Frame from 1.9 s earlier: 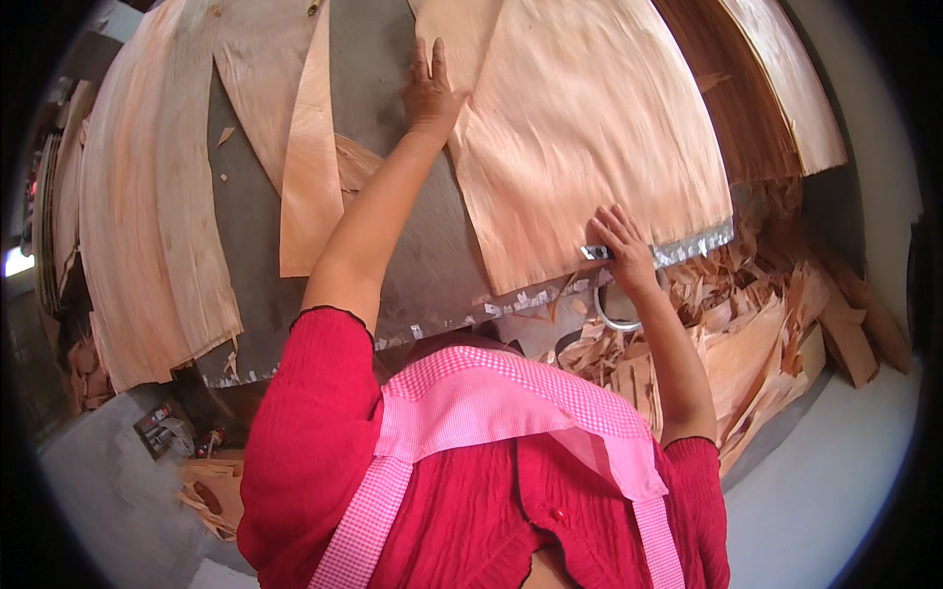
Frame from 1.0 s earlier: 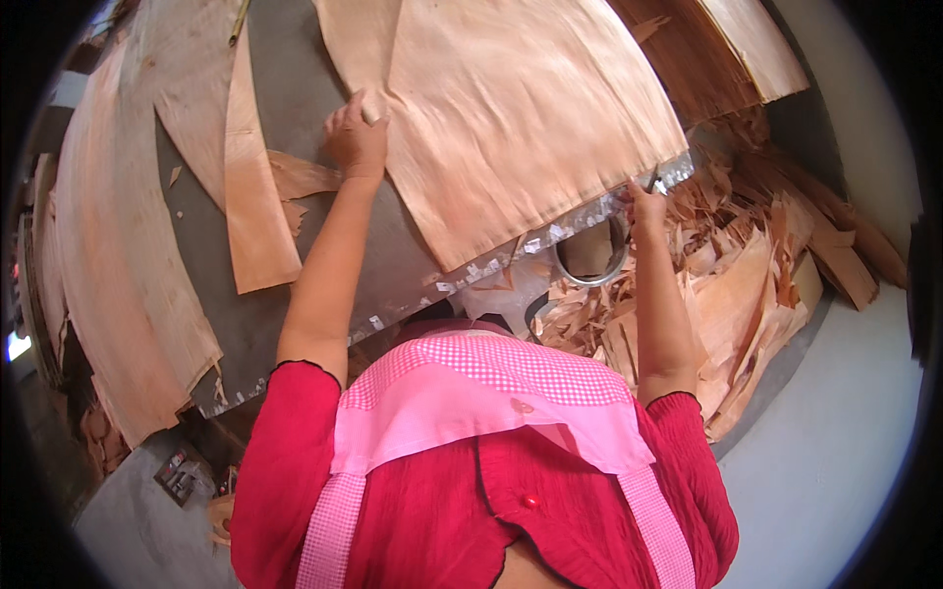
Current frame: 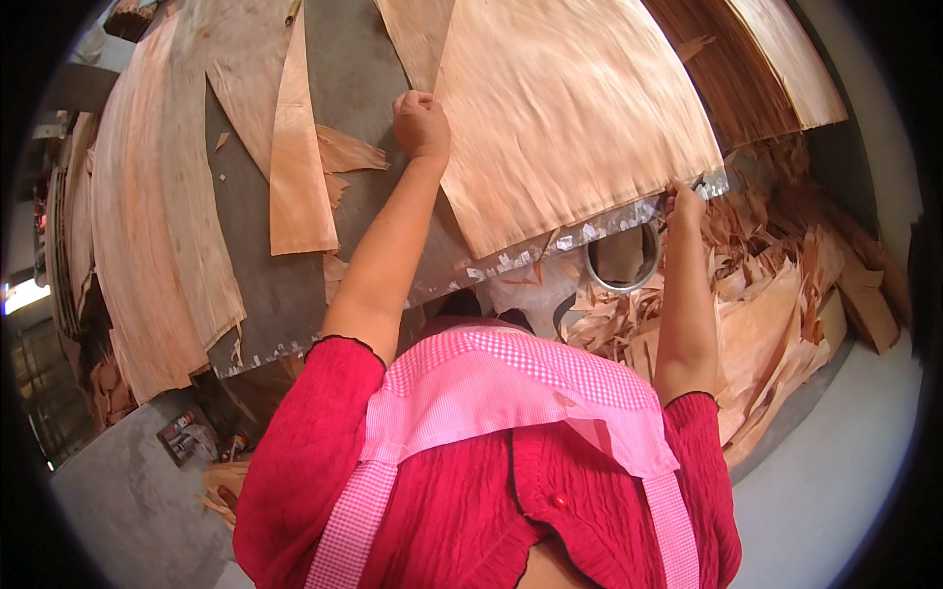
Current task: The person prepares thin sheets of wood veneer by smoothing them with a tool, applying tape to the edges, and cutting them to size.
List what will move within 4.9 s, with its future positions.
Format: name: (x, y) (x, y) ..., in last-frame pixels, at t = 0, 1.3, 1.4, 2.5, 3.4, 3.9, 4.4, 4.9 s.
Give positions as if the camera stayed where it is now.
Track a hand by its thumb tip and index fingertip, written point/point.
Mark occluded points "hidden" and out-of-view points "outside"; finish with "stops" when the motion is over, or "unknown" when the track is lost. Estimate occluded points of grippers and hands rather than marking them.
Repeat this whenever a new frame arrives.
black utility knife: (693, 186) (697, 175) (697, 171) (628, 131) (506, 132) (449, 86) (439, 74) (470, 82)
short wood veneer sheet: (567, 110) (549, 121) (555, 125) (546, 88) (545, 75) (553, 95) stops
left hand: (435, 101)/(431, 101) (428, 96)/(411, 94) (425, 96)/(407, 94) (440, 101)/(424, 94) (465, 114)/(464, 78) (424, 105)/(444, 50) (436, 94)/(450, 45) (450, 104)/(456, 61)
right hand: (673, 176)/(674, 186) (679, 170)/(680, 177) (676, 170)/(677, 176) (610, 146)/(616, 135) (500, 113)/(498, 114) (468, 98)/(455, 81) (441, 79)/(437, 73) (490, 93)/(475, 79)

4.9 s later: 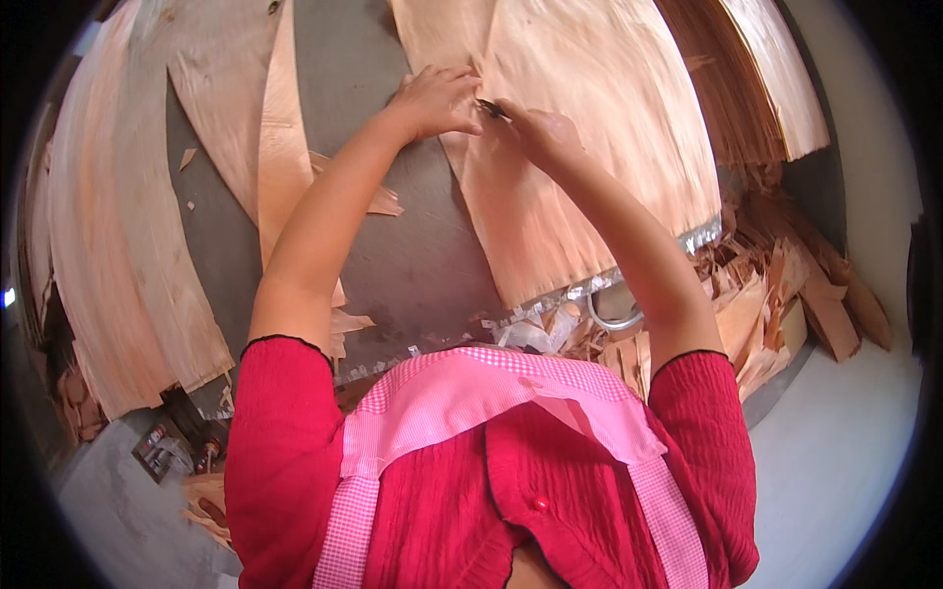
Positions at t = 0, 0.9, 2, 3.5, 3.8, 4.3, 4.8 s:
black utility knife: (494, 109) (629, 267) hidden (722, 261) (685, 113) (638, 258) (640, 136)
short wood veneer sheet: (582, 133) (582, 133) (663, 127) hidden hidden hidden hidden
strip of white tape: hidden hidden hidden (659, 129) (680, 124) (668, 208) (608, 149)
left hand: (468, 131)/(479, 80) (492, 141)/(506, 123) (499, 156)/(480, 126) (462, 157)/(451, 128) (495, 168)/(481, 136) (513, 169)/(496, 139) (474, 144)/(454, 121)
right hand: (516, 126)/(499, 106) (629, 296)/(627, 266) (767, 204)/(760, 207) (719, 271)/(718, 260) (676, 116)/(678, 125) (653, 249)/(648, 245) (626, 157)/(616, 150)

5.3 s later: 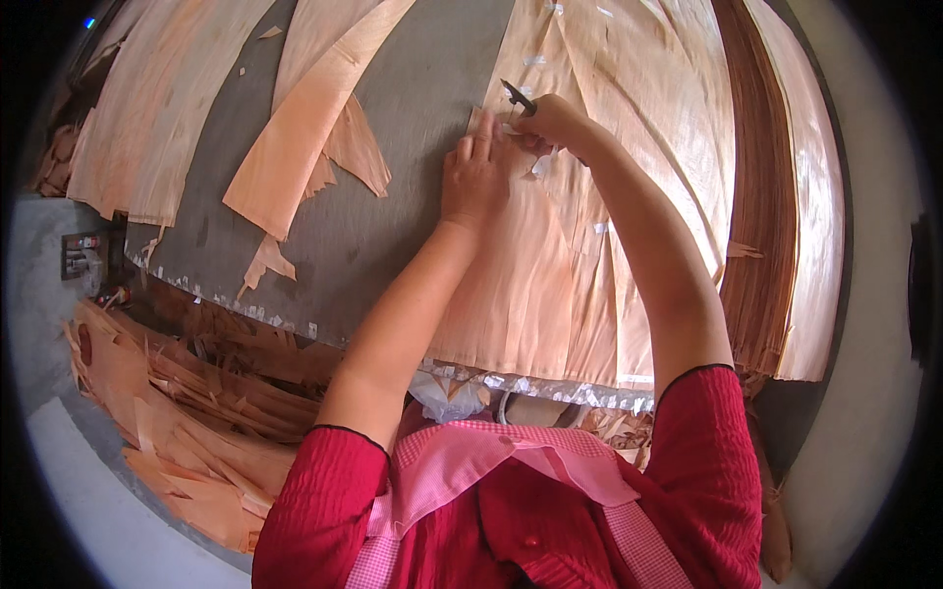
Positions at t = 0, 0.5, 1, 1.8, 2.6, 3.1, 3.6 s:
black utility knife: (519, 97) (516, 133) (590, 180) (608, 227) (576, 208) (620, 322) (582, 322)
strip of white tape: (508, 135) (523, 149) (551, 184) (582, 218) hidden hidden hidden
left hand: (491, 157)/(493, 131) (497, 153)/(498, 128) (534, 215)/(515, 178) (547, 215)/(546, 183) (556, 268)/(559, 234) (549, 286)/(549, 252) (546, 368)/(557, 343)
right hand: (511, 125)/(521, 137) (541, 148)/(546, 148) (568, 198)/(563, 188) (592, 242)/(593, 238) (569, 234)/(582, 249) (593, 319)/(589, 315) (566, 343)/(568, 333)

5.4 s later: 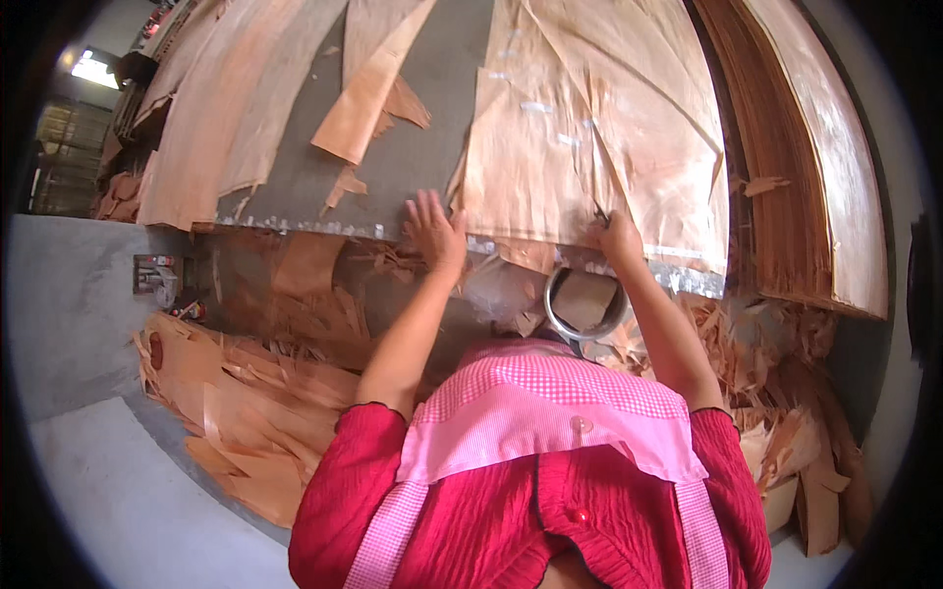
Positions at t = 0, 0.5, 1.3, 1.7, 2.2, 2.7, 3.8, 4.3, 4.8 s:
black utility knife: (601, 215) (605, 215) (564, 205) (566, 208) (612, 216) (653, 267) (677, 241) (723, 230) (710, 149)
long taped wood veneer sheet: (597, 96) (597, 96) (597, 96) (597, 96) (597, 96) (617, 80) (677, 62) (668, 76) (651, 90)
long bamboo stick: hidden outside outside outside (622, 66) (651, 133) (583, 265) (590, 262) (615, 296)
small veneer scrap: (457, 184) (417, 223) hidden hidden hidden hidden hidden hidden hidden
left hand: (465, 215)/(439, 198) (381, 262)/(377, 263) (409, 30)/(408, 23) (446, 7)/(443, 9) (546, 256)/(538, 236) (507, 169)/(494, 168) (594, 281)/(585, 291) (588, 272)/(577, 270) (665, 168)/(664, 132)
right hand: (593, 230)/(606, 227) (596, 229)/(607, 229) (547, 197)/(544, 203) (546, 203)/(545, 214) (591, 218)/(592, 218) (646, 268)/(653, 252) (666, 250)/(666, 255) (712, 234)/(710, 229) (700, 159)/(700, 154)

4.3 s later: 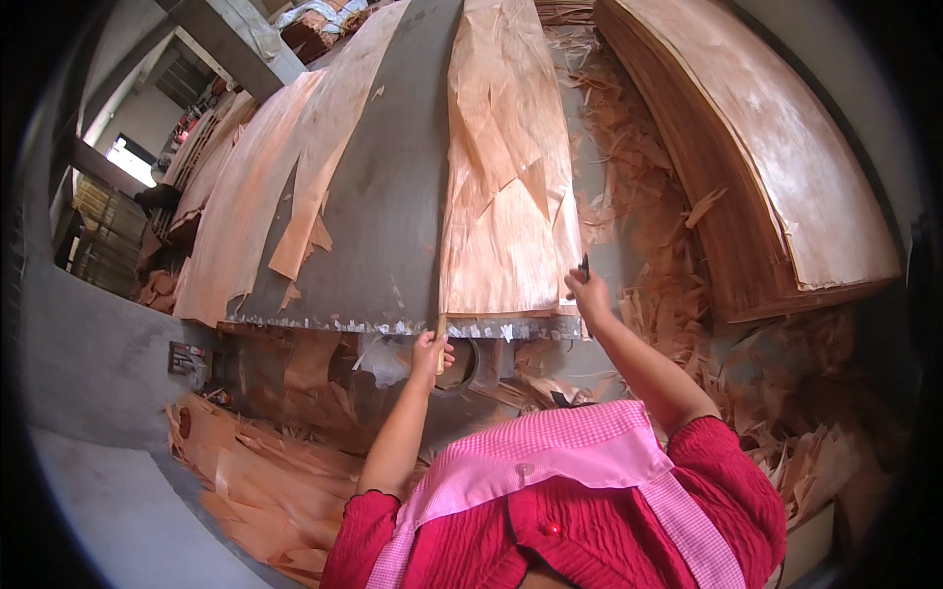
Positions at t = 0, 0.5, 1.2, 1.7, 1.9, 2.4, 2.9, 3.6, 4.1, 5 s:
black utility knife: (584, 269) (565, 196) (537, 184) (538, 184) (539, 186) (541, 187) (540, 187) (537, 185) (539, 186) (546, 179)
long bamboo stick: (442, 327) (444, 350) stops
left hand: (441, 334)/(436, 335) (490, 232)/(479, 203) (499, 183)/(495, 178) (517, 192)/(510, 174) (519, 197)/(511, 177) (522, 198)/(514, 175) (520, 197)/(514, 176) (515, 188)/(512, 177) (518, 194)/(516, 181) (491, 172)/(498, 170)
right hand: (566, 277)/(571, 273) (551, 210)/(558, 205) (536, 196)/(538, 199) (537, 195)/(541, 201) (538, 196)/(542, 201) (539, 198)/(539, 203) (538, 199)/(540, 204) (536, 197)/(538, 202) (536, 198)/(538, 202) (535, 188)/(542, 195)

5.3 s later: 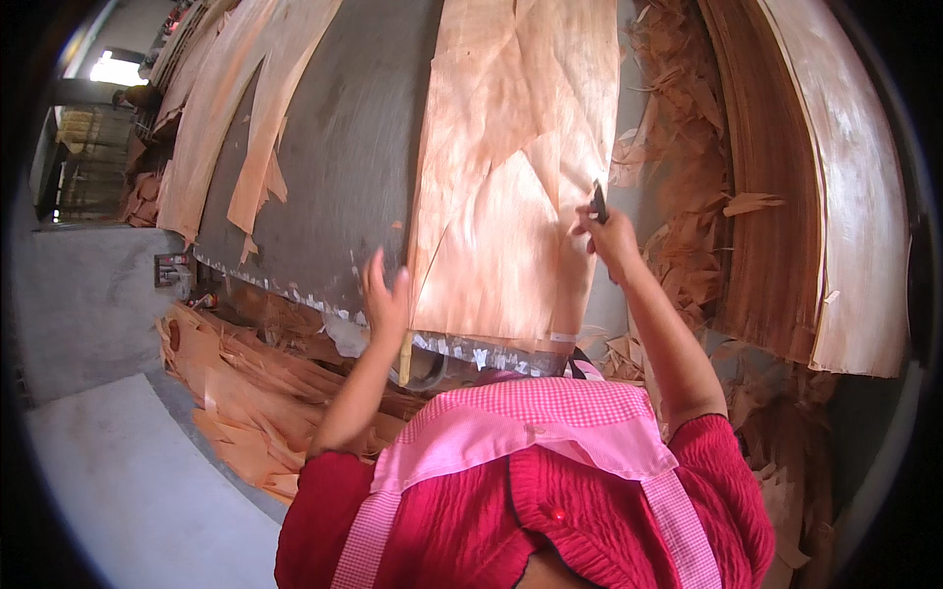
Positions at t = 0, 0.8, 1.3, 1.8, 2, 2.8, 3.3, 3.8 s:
black utility knife: (598, 203) (551, 327) (655, 346) (724, 388) (767, 429) (864, 422) (887, 400) (892, 399)
long taped wood veneer sheet: (516, 133) (519, 84) (633, 100) (704, 169) (756, 207) (876, 252) (887, 234) (880, 234)
long bamboo stick: (405, 358) (519, 411) (624, 451) (708, 475) (734, 481) (845, 459) (871, 433) hidden
left hand: (405, 272)/(382, 250) (519, 379)/(500, 328) (493, 356)/(497, 334) (563, 364)/(567, 358) (613, 354)/(632, 377) (766, 372)/(777, 358) (766, 269)/(755, 254) (773, 303)/(762, 291)
right hand: (582, 216)/(580, 212) (522, 330)/(526, 319) (632, 337)/(636, 350) (705, 379)/(706, 381) (761, 419)/(759, 418) (863, 419)/(861, 416) (884, 392)/(881, 396) (886, 391)/(888, 390)

